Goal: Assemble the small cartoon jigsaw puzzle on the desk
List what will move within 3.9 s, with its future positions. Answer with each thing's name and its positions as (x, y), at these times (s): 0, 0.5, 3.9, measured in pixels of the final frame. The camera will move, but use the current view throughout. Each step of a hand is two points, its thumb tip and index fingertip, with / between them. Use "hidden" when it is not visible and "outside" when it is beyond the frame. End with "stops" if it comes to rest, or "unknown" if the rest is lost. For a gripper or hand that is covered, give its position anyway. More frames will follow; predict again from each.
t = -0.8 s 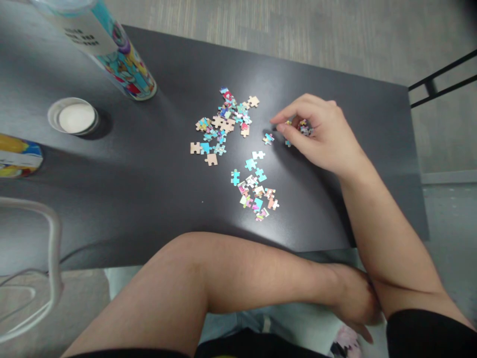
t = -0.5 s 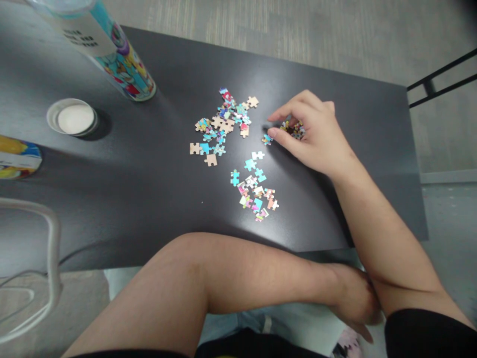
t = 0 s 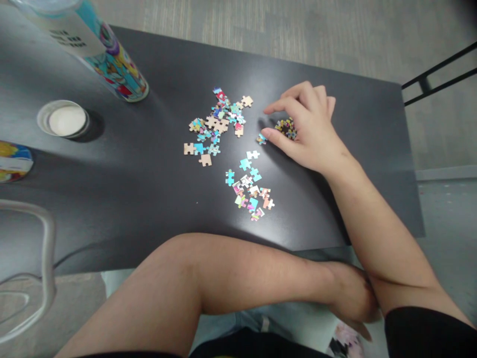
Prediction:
red and cream puzzle piece: (238, 129) (238, 129) (255, 158)
right hand: (260, 133)/(261, 116) (264, 140)/(258, 123) (249, 147)/(250, 132)

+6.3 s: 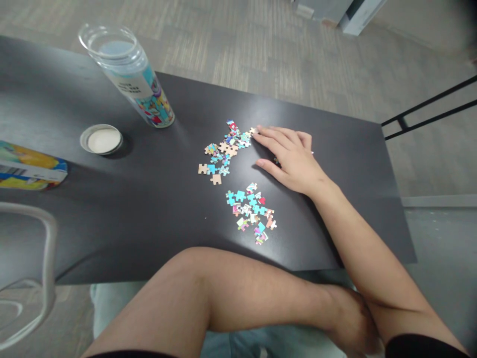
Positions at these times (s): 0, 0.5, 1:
tan puzzle piece: (253, 131) (264, 151) (260, 163)
left hand: outside/(367, 344) outside/(372, 326) (366, 345)/(368, 338)
right hand: (254, 161)/(245, 140) (261, 151)/(259, 146) (255, 164)/(258, 164)

